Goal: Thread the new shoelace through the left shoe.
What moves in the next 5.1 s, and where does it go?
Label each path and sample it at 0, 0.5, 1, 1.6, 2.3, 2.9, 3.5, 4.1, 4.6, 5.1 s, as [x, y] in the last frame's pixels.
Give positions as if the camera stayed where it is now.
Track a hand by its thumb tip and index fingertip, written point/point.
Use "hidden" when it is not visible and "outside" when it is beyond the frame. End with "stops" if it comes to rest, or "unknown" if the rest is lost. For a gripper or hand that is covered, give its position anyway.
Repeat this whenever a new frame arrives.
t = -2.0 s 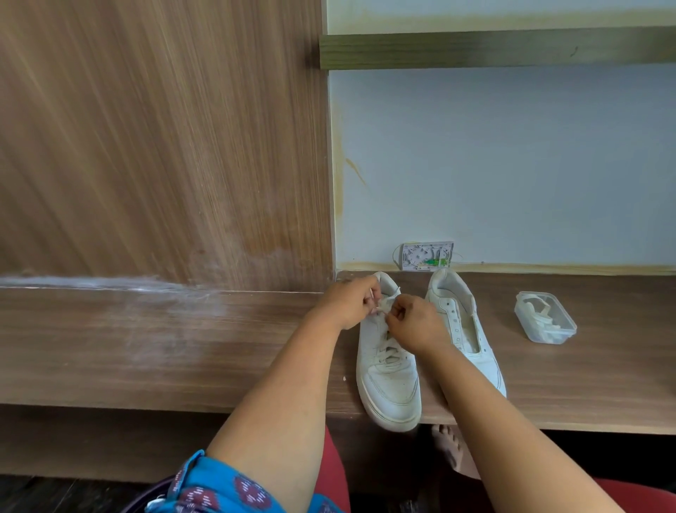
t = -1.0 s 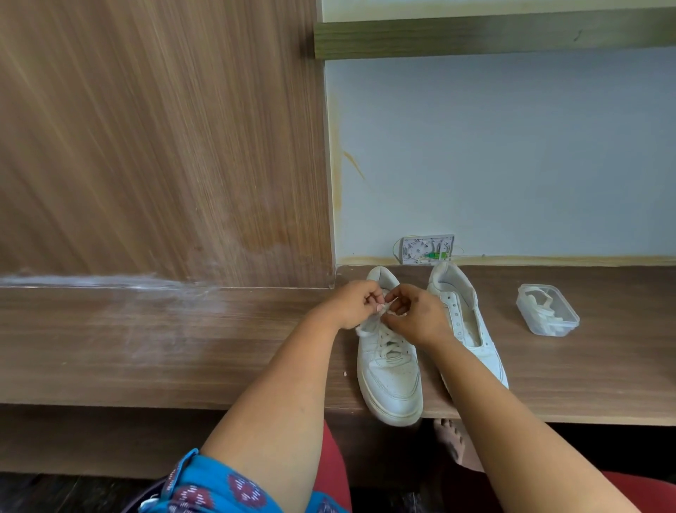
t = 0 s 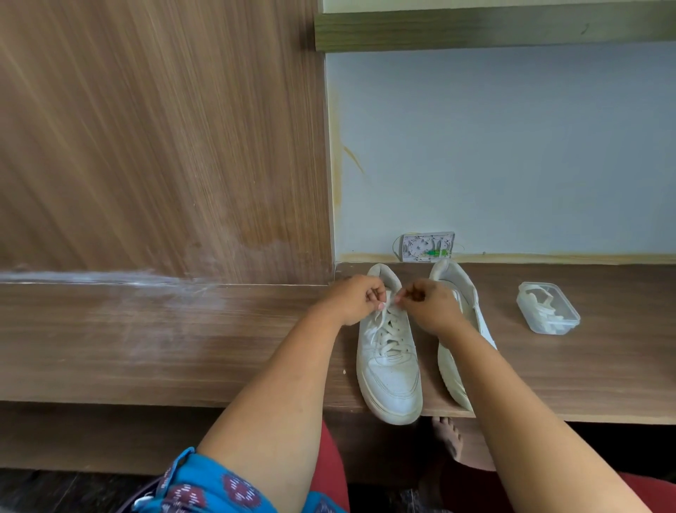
right hand: [396, 297]/[398, 298] [396, 310]/[400, 315] [383, 311]/[388, 313] [393, 309]/[399, 318] [394, 307]/[390, 304] [382, 315]/[391, 305] [380, 311]/[387, 312] [388, 313]/[391, 316] [380, 312]/[393, 317] [390, 309]/[394, 314]

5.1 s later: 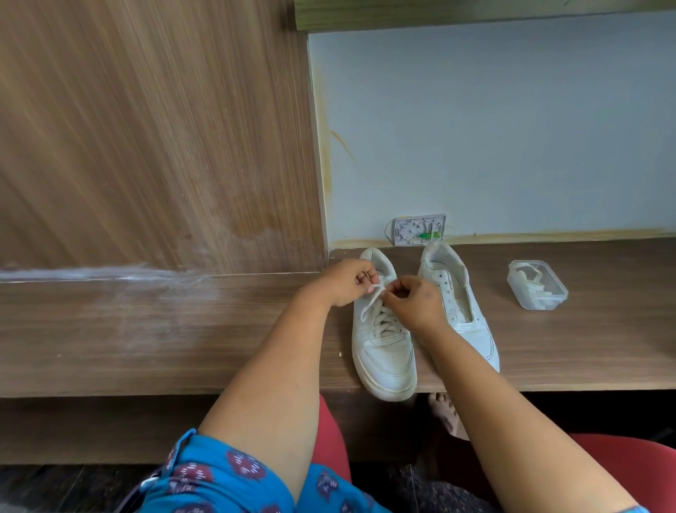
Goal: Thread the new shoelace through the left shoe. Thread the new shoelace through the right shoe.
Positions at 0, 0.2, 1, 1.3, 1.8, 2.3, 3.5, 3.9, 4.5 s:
white shoelace: [378, 310] [377, 310] [377, 312] [377, 310] [378, 308] [379, 308] [413, 281] stops
white shoelace: [534, 287] [534, 287] [534, 287] [534, 287] [534, 287] [534, 287] [538, 280] [541, 276] [479, 259]
left hand: [368, 286]/[376, 285] [365, 286]/[377, 288] [369, 287]/[377, 288] [367, 285]/[373, 282] [361, 278]/[366, 274] [367, 277]/[365, 278] [497, 272]/[475, 242] [509, 270]/[494, 244] [423, 206]/[439, 214]
right hand: [382, 292]/[387, 296] [377, 290]/[385, 296] [379, 294]/[386, 297] [387, 296]/[387, 299] [395, 296]/[392, 301] [393, 295]/[391, 298] [546, 283]/[546, 272] [549, 262]/[541, 272] [478, 282]/[488, 291]

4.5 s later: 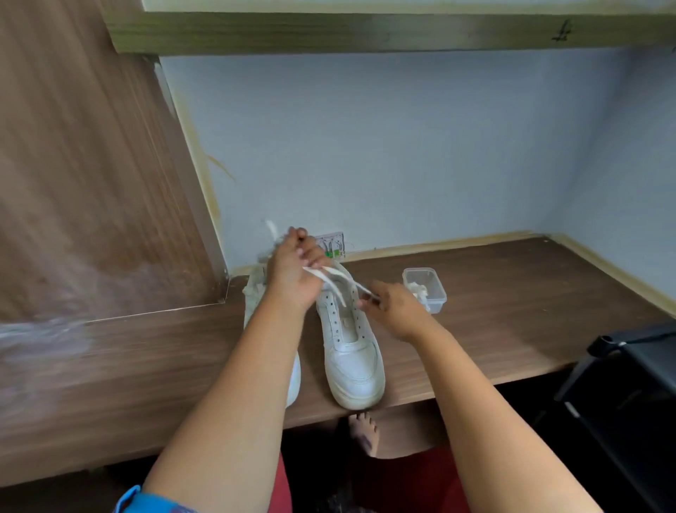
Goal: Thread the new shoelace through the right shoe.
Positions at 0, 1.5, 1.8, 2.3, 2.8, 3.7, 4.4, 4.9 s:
white shoelace: [346, 279] [319, 334] [317, 334] [300, 298] [258, 303] [302, 328] [251, 349] [240, 343]
left hand: [294, 229]/[304, 238] [364, 285]/[353, 304] [362, 288]/[346, 302] [252, 236]/[252, 248] [120, 221]/[130, 229] [284, 285]/[270, 290] [337, 314]/[335, 323] [341, 317]/[339, 322]
right hand: [358, 300]/[370, 307] [359, 284]/[359, 296] [356, 284]/[358, 293] [384, 288]/[379, 294] [355, 281]/[353, 293] [361, 302]/[353, 306] [362, 311]/[360, 301] [368, 326]/[370, 329]

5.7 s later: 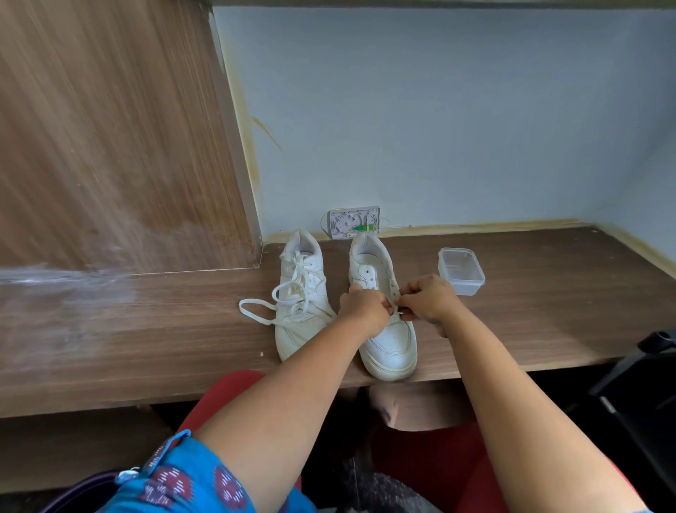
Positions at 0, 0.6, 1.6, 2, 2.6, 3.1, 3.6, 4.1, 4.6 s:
white shoelace: [290, 303] [297, 302] [396, 309] [428, 244] [516, 121] outside outside outside outside
white sneaker: [383, 310] [383, 309] [384, 332] [412, 388] outside hidden hidden hidden hidden
left hand: [387, 306]/[386, 303] [389, 301]/[386, 300] [382, 255]/[373, 265] [445, 45]/[444, 50] unknown
right hand: [397, 301]/[398, 302] [427, 285]/[425, 291] [560, 57]/[531, 53] outside unknown

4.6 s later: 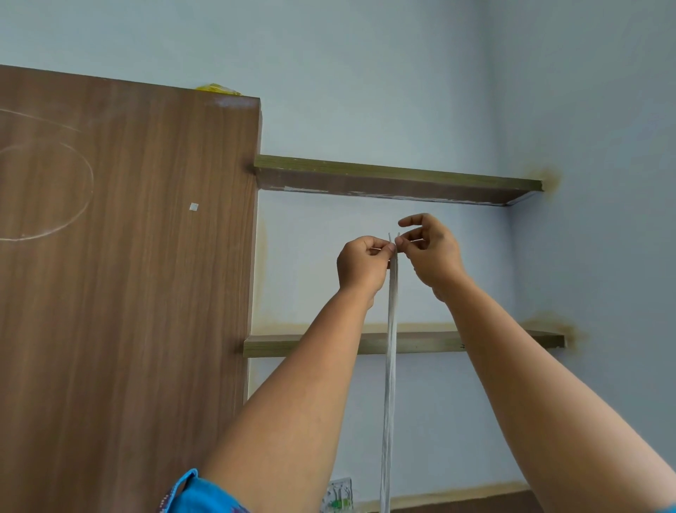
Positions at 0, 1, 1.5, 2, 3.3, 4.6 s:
white shoelace: [391, 365] outside outside outside outside outside
left hand: [391, 244]/[391, 247] outside outside outside outside outside
right hand: [399, 238]/[400, 225] outside outside outside outside outside

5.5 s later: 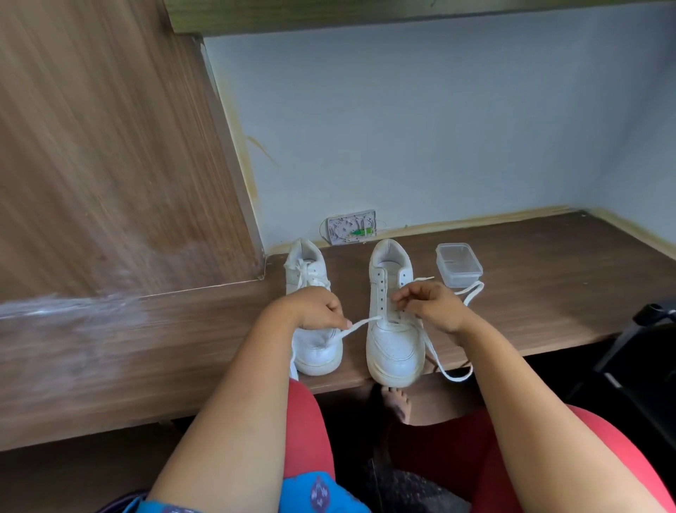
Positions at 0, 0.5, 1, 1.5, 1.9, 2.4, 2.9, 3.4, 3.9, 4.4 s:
white shoelace: [382, 319] [396, 322] [401, 322] [395, 327] stops
left hand: [353, 323]/[339, 326] [380, 323]/[371, 322] [382, 325]/[379, 326] [376, 321]/[376, 320] [375, 322]/[378, 320] [386, 308]/[382, 324] [379, 323]/[379, 324] [378, 323]/[376, 331] [381, 316]/[376, 314] [382, 319]/[379, 323]
right hand: [406, 308]/[393, 305] [409, 320]/[417, 323] [418, 324]/[421, 315] [395, 322]/[398, 318] [395, 323]/[397, 322] [393, 322]/[393, 324] [392, 324]/[391, 321] [391, 315]/[395, 316] [389, 322]/[390, 324] [391, 316]/[391, 318]

